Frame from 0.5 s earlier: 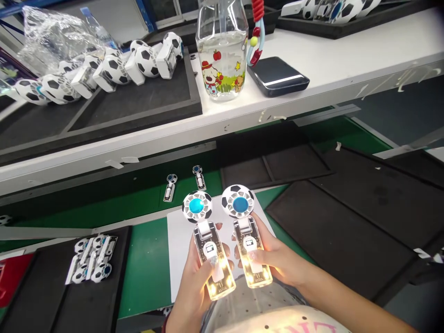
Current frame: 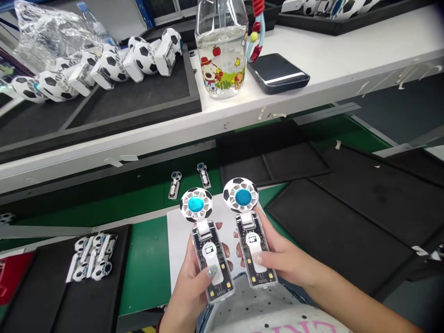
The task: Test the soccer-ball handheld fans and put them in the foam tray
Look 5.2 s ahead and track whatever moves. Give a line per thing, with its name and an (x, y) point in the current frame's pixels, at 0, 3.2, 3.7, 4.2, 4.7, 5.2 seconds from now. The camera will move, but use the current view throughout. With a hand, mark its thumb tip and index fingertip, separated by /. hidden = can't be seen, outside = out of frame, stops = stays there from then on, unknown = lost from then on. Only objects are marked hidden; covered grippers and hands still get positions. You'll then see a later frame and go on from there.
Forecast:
soccer-ball handheld fan: (207, 245) hidden (227, 169) stops
soccer-ball handheld fan: (250, 233) (237, 169) stops
soccer-ball handheld fan: (174, 185) (206, 180) (169, 213) (192, 248) (221, 268) (217, 248)
soccer-ball handheld fan: (203, 175) hidden hidden hidden (257, 263) (263, 243)
left hand: (215, 259)/(213, 227) (209, 177)/(205, 176) (172, 229)/(167, 202) (176, 249)/(187, 233) (216, 253)/(229, 255) (228, 254)/(219, 219)
right hand: (256, 254)/(245, 203) (220, 172)/(219, 167) unknown

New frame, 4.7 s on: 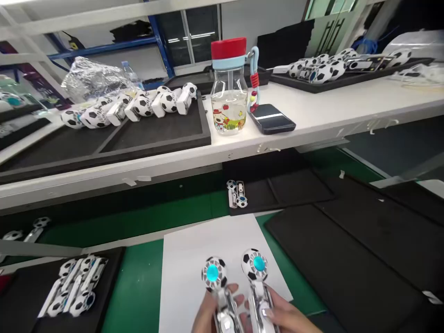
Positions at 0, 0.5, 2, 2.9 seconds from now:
soccer-ball handheld fan: (222, 298) (220, 270) (196, 270) (165, 280)
soccer-ball handheld fan: (259, 291) (264, 266) (248, 261) (223, 257)
left hand: (217, 279)/(230, 283) (231, 277)/(221, 241) (191, 280)/(192, 242) (163, 299)/(169, 251)
right hand: (265, 294)/(249, 280) (268, 282)/(254, 238) (251, 287)/(247, 230) (219, 282)/(227, 229)

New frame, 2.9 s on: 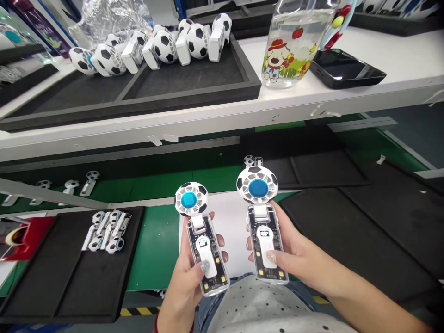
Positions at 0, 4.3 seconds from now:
soccer-ball handheld fan: (202, 239) (86, 220)
soccer-ball handheld fan: (263, 225) (273, 167)
left hand: (205, 256)/(200, 214) (158, 248)/(162, 242)
right hand: (267, 248)/(262, 199) (247, 258)/(234, 249)

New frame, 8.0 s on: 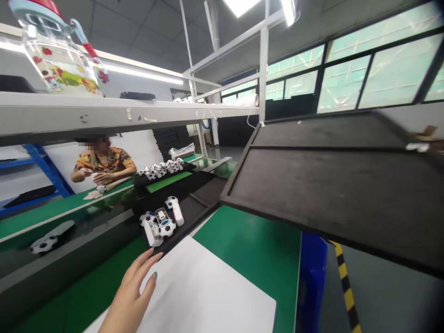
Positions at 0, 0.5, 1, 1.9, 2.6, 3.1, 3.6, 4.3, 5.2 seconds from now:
soccer-ball handheld fan: hidden outside outside (70, 322) (100, 309) (97, 312) (97, 309) (92, 316) (59, 328)
left hand: (152, 270)/(160, 255) outside outside outside outside outside outside outside outside

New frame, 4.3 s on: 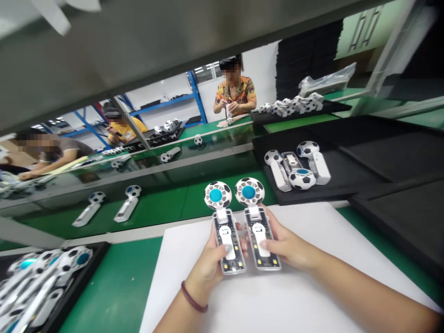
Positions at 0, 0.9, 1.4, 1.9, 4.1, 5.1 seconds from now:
soccer-ball handheld fan: (257, 224) (282, 242) outside hidden (333, 162) (333, 162)
soccer-ball handheld fan: (225, 228) (198, 242) (245, 221) (280, 206) (351, 156) (351, 156)
soccer-ball handheld fan: (128, 203) (128, 203) (128, 203) (128, 203) (185, 188) (226, 205)
left hand: (232, 245)/(234, 225) (220, 281)/(213, 228) unknown
right hand: (261, 242)/(252, 204) (298, 293)/(264, 226) unknown

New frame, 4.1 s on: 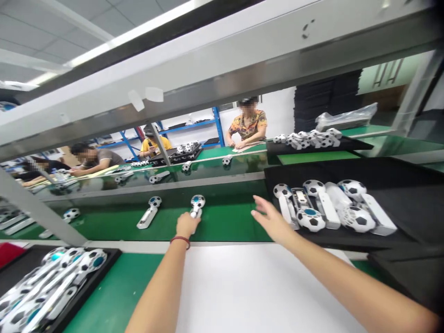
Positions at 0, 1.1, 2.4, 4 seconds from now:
soccer-ball handheld fan: (196, 208) (244, 200) (252, 247) (253, 249)
soccer-ball handheld fan: (149, 213) hidden (236, 237) (237, 238)
right hand: (252, 211)/(254, 199) (232, 213)/(231, 210) (257, 273)/(253, 248) (258, 281)/(253, 250)

